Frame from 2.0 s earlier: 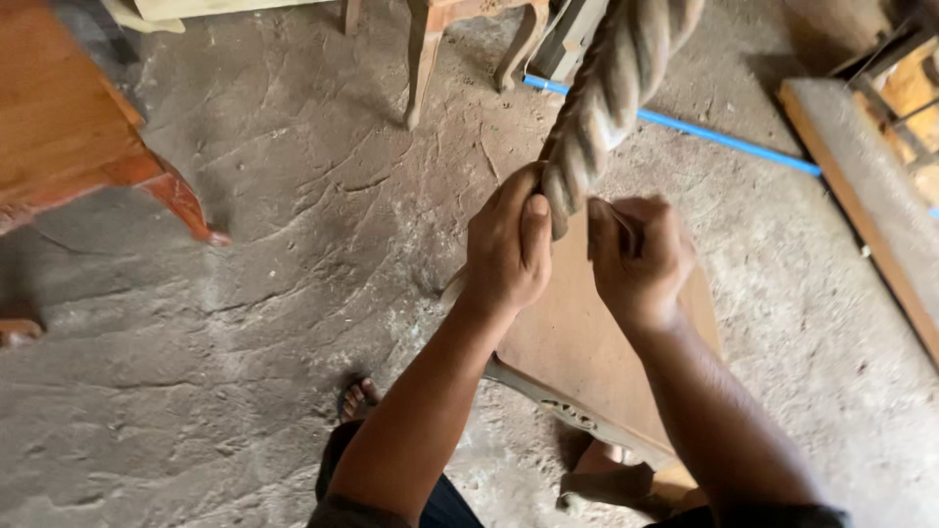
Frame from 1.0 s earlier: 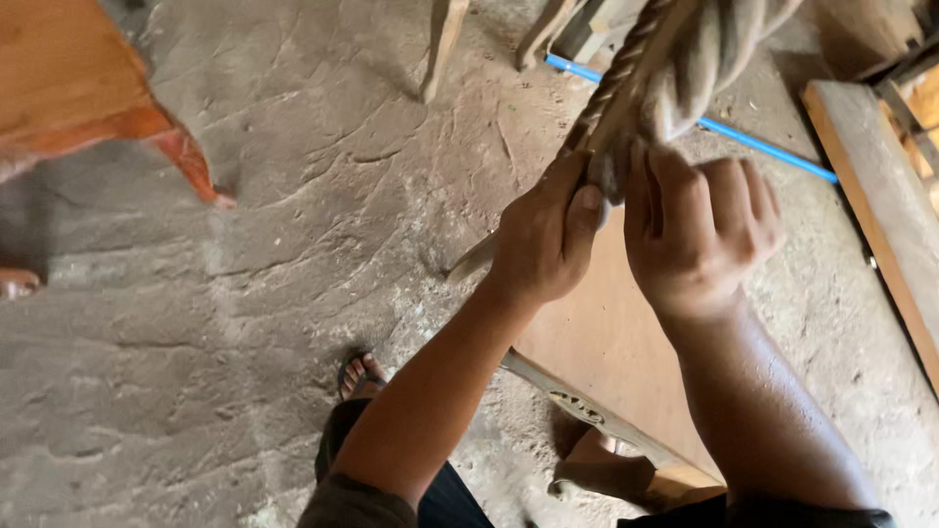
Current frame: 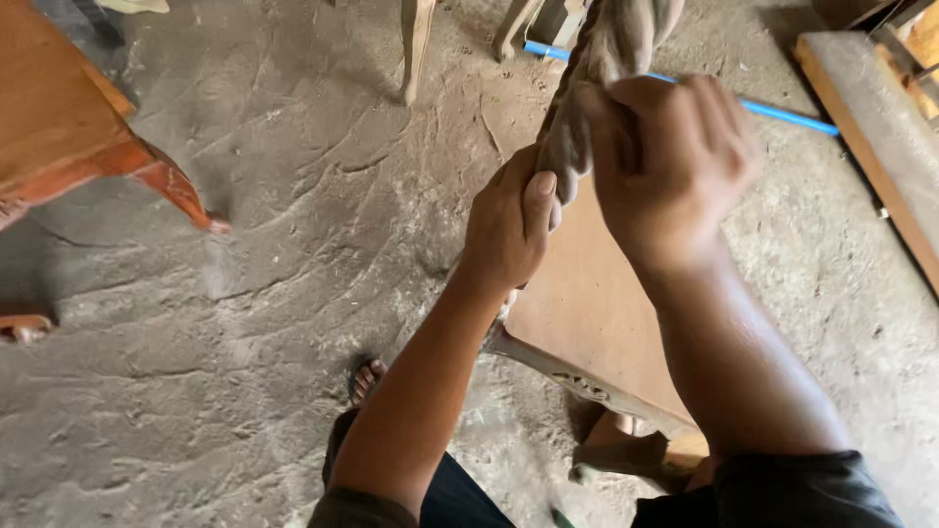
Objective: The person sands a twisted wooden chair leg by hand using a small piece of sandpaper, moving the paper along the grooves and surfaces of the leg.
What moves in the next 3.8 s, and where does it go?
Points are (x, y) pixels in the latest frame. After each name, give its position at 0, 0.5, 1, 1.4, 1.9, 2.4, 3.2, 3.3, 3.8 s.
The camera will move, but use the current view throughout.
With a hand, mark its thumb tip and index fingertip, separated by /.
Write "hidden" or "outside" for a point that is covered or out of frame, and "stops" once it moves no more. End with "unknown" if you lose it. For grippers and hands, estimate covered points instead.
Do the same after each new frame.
small folded piece of sandpaper: (616, 125) (629, 161) hidden hidden hidden (630, 195) (687, 374) (680, 369) (690, 389)
left hand: (544, 173)/(557, 150) (544, 183)/(555, 160) (551, 181)/(558, 201) (558, 187)/(567, 189) (557, 192)/(563, 203) (544, 189)/(549, 174) (555, 213)/(517, 166) (567, 194)/(526, 143) (588, 51)/(569, 69)
right hand: (624, 92)/(638, 105) (615, 143)/(639, 161) (592, 101)/(606, 133) (612, 134)/(623, 100) (606, 114)/(610, 118) (643, 178)/(660, 191) (694, 357)/(697, 346) (681, 356)/(680, 345) (684, 372)/(690, 362)

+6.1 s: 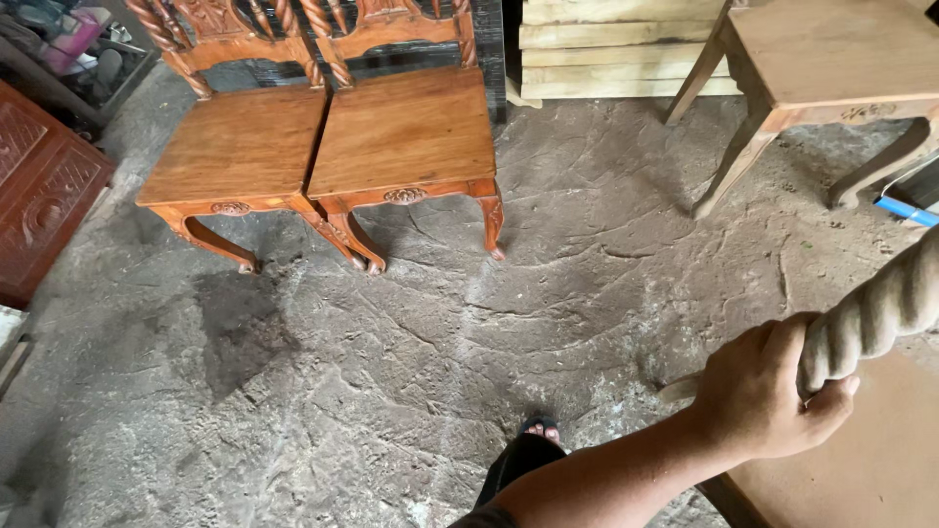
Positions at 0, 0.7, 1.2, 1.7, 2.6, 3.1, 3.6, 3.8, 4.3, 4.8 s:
small folded piece of sandpaper: hidden (919, 497) outside (913, 335) (928, 374) (938, 349) (872, 328) (864, 319) (845, 296) (868, 321)
left hand: (844, 383)/(815, 346) (851, 380)/(822, 317) (842, 378)/(828, 306) (831, 379)/(820, 316) (829, 381)/(816, 310) (831, 378)/(822, 303) (826, 384)/(819, 307) (831, 381)/(809, 305) (836, 381)/(811, 295) (812, 389)/(796, 304)
right hand: (770, 478)/(784, 478) (895, 451)/(937, 465) (930, 291)/outside (896, 285)/(934, 303) (916, 327)/outside (930, 315)/outside (870, 290)/(887, 315) (868, 254)/(891, 281) (845, 254)/(891, 262) (859, 298)/(873, 327)

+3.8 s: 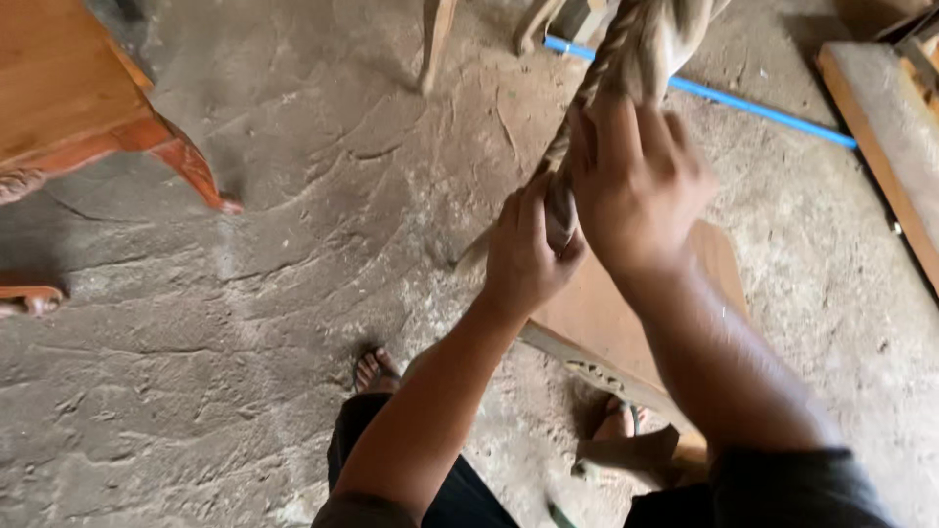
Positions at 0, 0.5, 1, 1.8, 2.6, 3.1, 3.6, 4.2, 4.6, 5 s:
small folded piece of sandpaper: (603, 173) (588, 159) (600, 173) (607, 201) (602, 214) (653, 189) (640, 162) (571, 177) (605, 253) (612, 300)
left hand: (575, 227)/(549, 170) (577, 225)/(547, 161) (566, 239)/(540, 173) (566, 234)/(545, 163) (558, 237)/(544, 170) (556, 238)/(547, 173) (561, 239)/(549, 175) (544, 217)/(546, 151) (546, 203)/(542, 153) (590, 288)/(579, 242)
right hand: (588, 112)/(607, 132) (580, 118)/(611, 116) (588, 154)/(606, 178) (612, 158)/(627, 173) (599, 179)/(620, 189) (638, 162)/(660, 170) (643, 133)/(661, 141) (567, 145)/(592, 154) (598, 231)/(616, 241) (637, 284)/(638, 287)

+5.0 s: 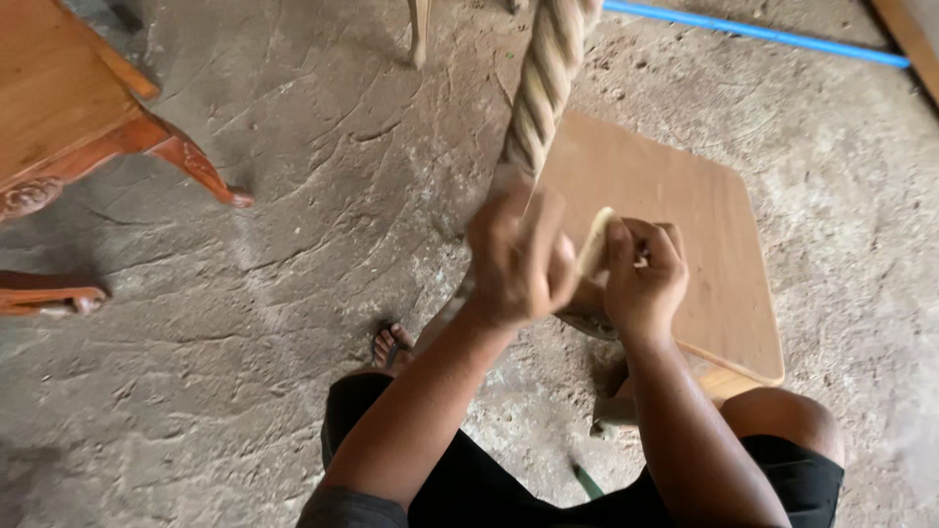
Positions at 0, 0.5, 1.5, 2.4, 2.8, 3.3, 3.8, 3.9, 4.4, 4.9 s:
small folded piece of sandpaper: (596, 245) (598, 255) (478, 140) (481, 137) (469, 119) (495, 158) (470, 111) (485, 135) (473, 116) (485, 155)
left hand: (556, 227)/(534, 179) (586, 253)/(581, 206) (511, 134)/(442, 105) (509, 106)/(484, 115) (499, 93)/(475, 103) (515, 120)/(486, 132) (502, 93)/(476, 95) (504, 97)/(479, 103) (502, 99)/(481, 108) (509, 103)/(491, 117)
right hand: (620, 226)/(622, 229) (608, 271)/(620, 232) (602, 292)/(611, 256) (606, 288)/(613, 259) (602, 294)/(610, 263) (598, 287)/(608, 255) (600, 293)/(613, 261) (599, 290)/(613, 256) (600, 295)/(613, 261) (606, 296)/(618, 267)

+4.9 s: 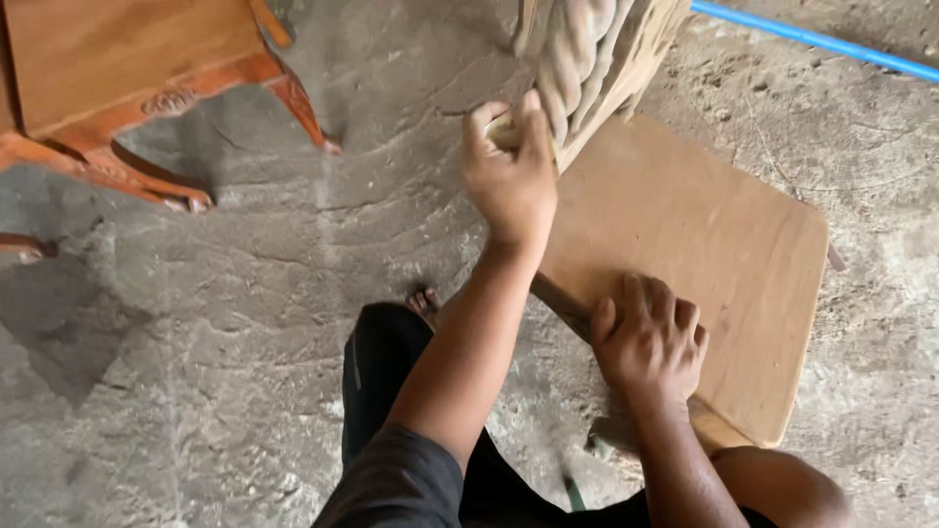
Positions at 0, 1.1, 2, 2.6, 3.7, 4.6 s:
small folded piece of sandpaper: (505, 132) (505, 138) (585, 264) (588, 229) (627, 118) (606, 100)
left hand: (532, 87)/(517, 98) (532, 119)/(504, 118) (577, 240)/(571, 237) (576, 216)/(572, 212) (578, 173)/(540, 101) (583, 161)/(537, 93)
right hand: (606, 299)/(628, 275) (610, 305)/(635, 281) (599, 308)/(631, 262) (586, 255)/(618, 216) (594, 105)/(628, 87) (580, 78)/(610, 99)

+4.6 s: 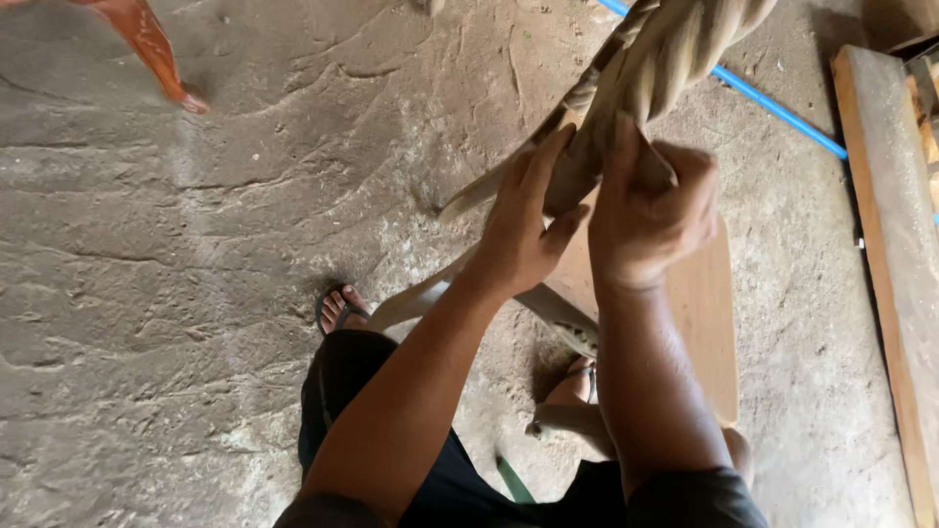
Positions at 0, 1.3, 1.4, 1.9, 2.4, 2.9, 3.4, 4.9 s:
small folded piece of sandpaper: (648, 161) (662, 205) (666, 222) (630, 179) (625, 174) (640, 188) (637, 147) (631, 239)
left hand: (589, 209)/(563, 126) (579, 220)/(565, 135) (577, 223)/(565, 140) (551, 238)/(565, 139) (562, 230)/(563, 150) (563, 218)/(561, 140) (565, 233)/(559, 156) (564, 240)/(562, 160)
right hand: (621, 127)/(654, 162) (631, 168)/(661, 186) (631, 181)/(663, 202) (612, 150)/(634, 173) (610, 148)/(635, 172) (610, 145)/(648, 164) (607, 137)/(646, 153) (607, 203)/(646, 216)

